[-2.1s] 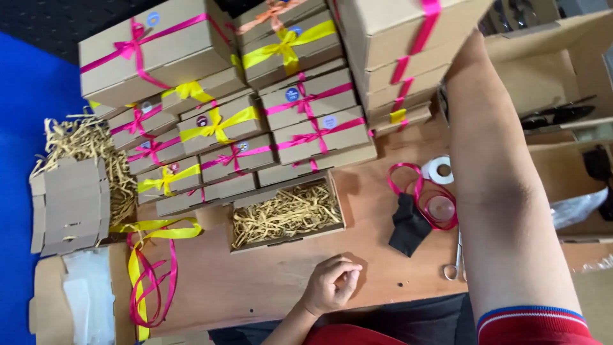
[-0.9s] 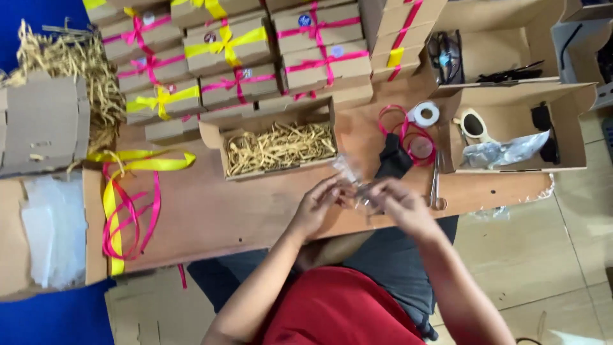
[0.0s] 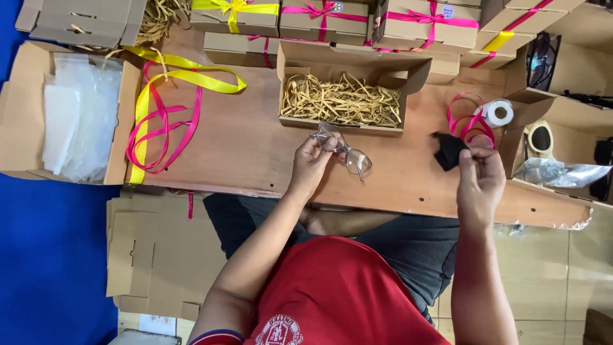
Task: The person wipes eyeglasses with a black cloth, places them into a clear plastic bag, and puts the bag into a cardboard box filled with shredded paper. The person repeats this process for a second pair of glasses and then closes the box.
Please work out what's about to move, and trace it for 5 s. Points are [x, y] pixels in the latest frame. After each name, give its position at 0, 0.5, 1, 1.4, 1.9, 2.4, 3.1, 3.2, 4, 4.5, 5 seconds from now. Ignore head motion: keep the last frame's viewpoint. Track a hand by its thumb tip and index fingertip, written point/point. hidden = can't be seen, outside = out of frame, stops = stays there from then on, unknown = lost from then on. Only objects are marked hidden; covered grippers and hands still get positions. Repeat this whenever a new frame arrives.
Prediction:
clear thin-framed eyeglasses: [344, 150] [350, 152] [358, 152] [360, 155] [369, 197] [363, 200] [366, 186] [367, 184] [349, 142] [366, 158] [354, 161]
black cleaning cloth: [449, 150] [361, 177] [370, 172] [379, 174] [369, 164] [367, 170] [417, 145] [398, 143] [349, 173] [359, 185] [414, 171]
left hand: [335, 141]/[338, 137] [352, 147]/[351, 147] [360, 147]/[359, 148] [357, 148]/[359, 148] [362, 174]/[370, 172] [366, 181]/[367, 185] [369, 175]/[370, 180] [367, 173]/[370, 175] [347, 151]/[353, 144] [362, 174]/[369, 164] [354, 146]/[358, 148]
right hand: [456, 157]/[459, 154] [361, 173]/[372, 156] [374, 168]/[373, 160] [385, 168]/[384, 164] [370, 155]/[385, 148] [374, 163]/[391, 131] [421, 150]/[415, 142] [402, 163]/[405, 144] [353, 233]/[349, 193] [368, 171]/[386, 133] [428, 157]/[423, 165]

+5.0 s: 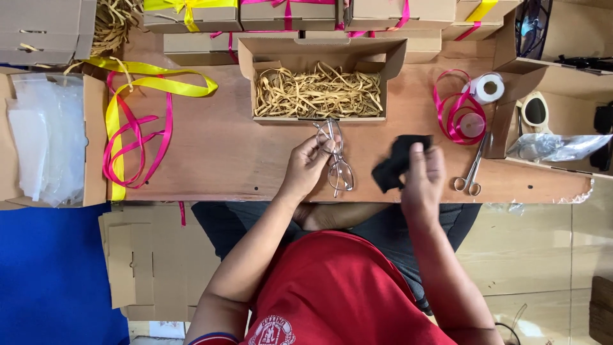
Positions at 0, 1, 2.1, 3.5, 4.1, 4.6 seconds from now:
clear thin-framed eyeglasses: [336, 157] [340, 153] [353, 153] [344, 160] [347, 159] [345, 173]
black cleaning cloth: [398, 162] [353, 171] [365, 183] [378, 195] [394, 169] [356, 143]
left hand: [335, 142]/[339, 144] [340, 141]/[342, 138] [354, 158]/[353, 150] [341, 158]/[352, 153] [341, 157]/[353, 158] [342, 163]/[354, 164]
right hand: [412, 146]/[406, 154] [365, 171]/[363, 158] [364, 169]/[363, 170] [374, 170]/[372, 171] [426, 131]/[411, 134] [359, 171]/[348, 151]

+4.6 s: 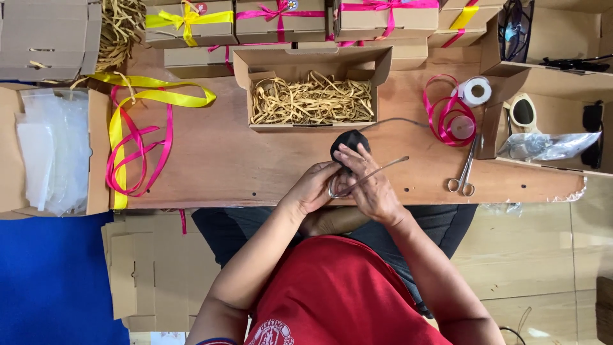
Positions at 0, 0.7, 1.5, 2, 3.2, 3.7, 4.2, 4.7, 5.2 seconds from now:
clear thin-framed eyeglasses: [340, 176] [347, 174] [349, 171] [354, 171] [336, 144] [318, 143] [319, 143] [338, 148] [342, 149]
black cleaning cloth: [349, 146] [356, 152] [386, 150] [383, 139] [376, 173] [374, 184] [399, 165] [349, 163] [349, 169]
left hand: [338, 166]/[350, 167] [339, 171]/[351, 176] [343, 167]/[356, 172] [348, 166]/[357, 173] [334, 147]/[337, 131] [317, 144]/[314, 132] [315, 147]/[314, 129] [330, 149]/[332, 137] [335, 148]/[336, 136]
right hand: [352, 173]/[341, 154] [362, 185]/[351, 164] [397, 147]/[396, 141] [384, 153]/[391, 134] [395, 167]/[397, 168] [375, 174]/[373, 165] [412, 156]/[410, 143] [345, 160]/[366, 144] [353, 163]/[356, 153]

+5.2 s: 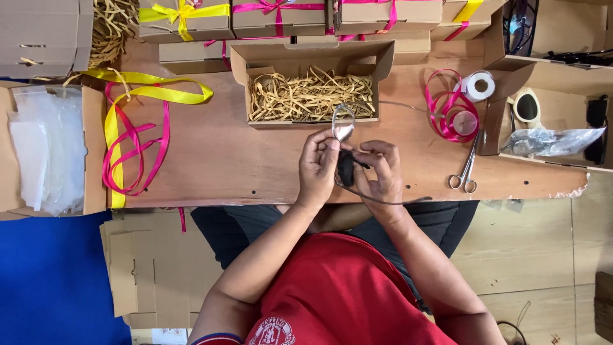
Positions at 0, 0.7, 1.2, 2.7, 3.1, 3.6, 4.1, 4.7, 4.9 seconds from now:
clear thin-framed eyeglasses: [342, 145] [345, 145] [345, 147] [334, 141] [341, 147] [371, 169] [348, 154] [365, 159] [363, 160]
black cleaning cloth: [349, 165] [362, 155] [367, 154] [357, 158] [373, 158] [353, 166] [442, 137] [389, 148] [373, 148]
left hand: [334, 144]/[336, 131] [337, 144]/[338, 128] [345, 148]/[347, 141] [338, 148]/[334, 150] [345, 152]/[341, 150] [365, 177]/[357, 146] [352, 172]/[341, 145] [363, 176]/[352, 153] [366, 177]/[354, 154]
right hand: [353, 159]/[357, 149] [367, 158]/[368, 149] [363, 158]/[367, 148] [357, 171]/[354, 163] [372, 159]/[375, 142] [364, 163]/[362, 158] [447, 135]/[444, 134] [391, 154]/[390, 144] [386, 157]/[387, 146]

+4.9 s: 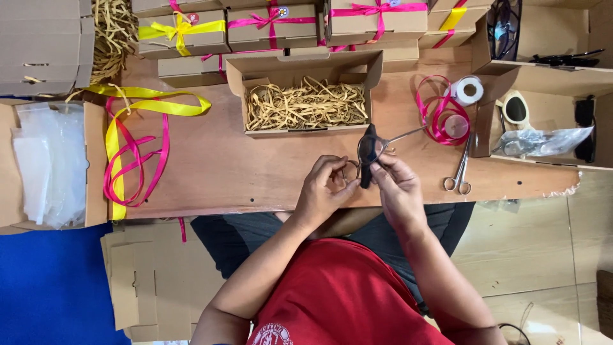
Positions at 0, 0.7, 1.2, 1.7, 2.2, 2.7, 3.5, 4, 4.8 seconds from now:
clear thin-framed eyeglasses: [358, 165] [349, 154] [361, 159] [371, 167] [370, 171] [360, 175] [346, 208] [340, 212] [313, 169]
black cleaning cloth: [368, 153] [363, 154] [377, 158] [392, 143] [381, 157] [369, 172] [388, 159] [404, 148] [357, 174]
left hand: [362, 181]/[349, 160] [354, 171]/[345, 151] [363, 176]/[346, 153] [367, 182]/[350, 162] [375, 184]/[351, 154] [366, 182]/[354, 155] [350, 208]/[343, 187] [344, 218]/[340, 195] [301, 160]/[300, 144]
right hand: [381, 162]/[382, 151] [362, 170]/[356, 162] [393, 158]/[398, 152] [400, 147]/[419, 137] [381, 166]/[408, 148] [363, 184]/[387, 168] [401, 160]/[399, 149] [415, 143]/[413, 144] [364, 182]/[371, 150]

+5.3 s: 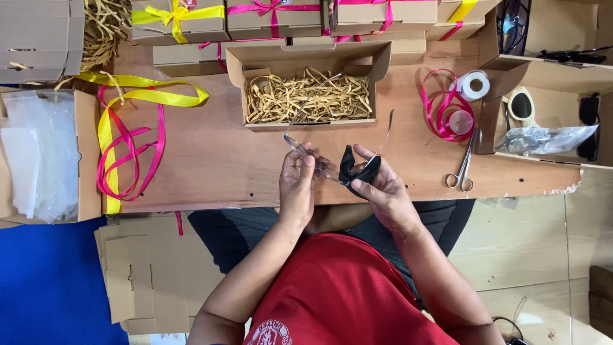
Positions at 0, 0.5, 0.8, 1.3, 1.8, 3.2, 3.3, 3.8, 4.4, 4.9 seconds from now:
clear thin-framed eyeglasses: [317, 165] [320, 164] [313, 159] [321, 160] [350, 156] [339, 165] [350, 167] [367, 164] [376, 169] [344, 153]
black cleaning cloth: [358, 171] [380, 159] [422, 134] [363, 164] [381, 158] [357, 153] [366, 156] [409, 152] [401, 158] [349, 152]
left hand: [310, 158]/[306, 144] [332, 179]/[315, 144] [327, 173]/[316, 145] [339, 167]/[332, 150] [318, 153]/[323, 140] [335, 162]/[345, 167] [331, 163]/[339, 168] [325, 159]/[338, 160] [359, 181]/[358, 161] [348, 166]/[348, 163]
right hand: [351, 184]/[359, 146] [376, 168]/[382, 134] [426, 137]/[428, 125] [361, 177]/[355, 161] [381, 171]/[379, 162] [353, 167]/[343, 162] [363, 169]/[353, 164] [424, 158]/[408, 163] [409, 157]/[411, 151] [363, 158]/[364, 160]

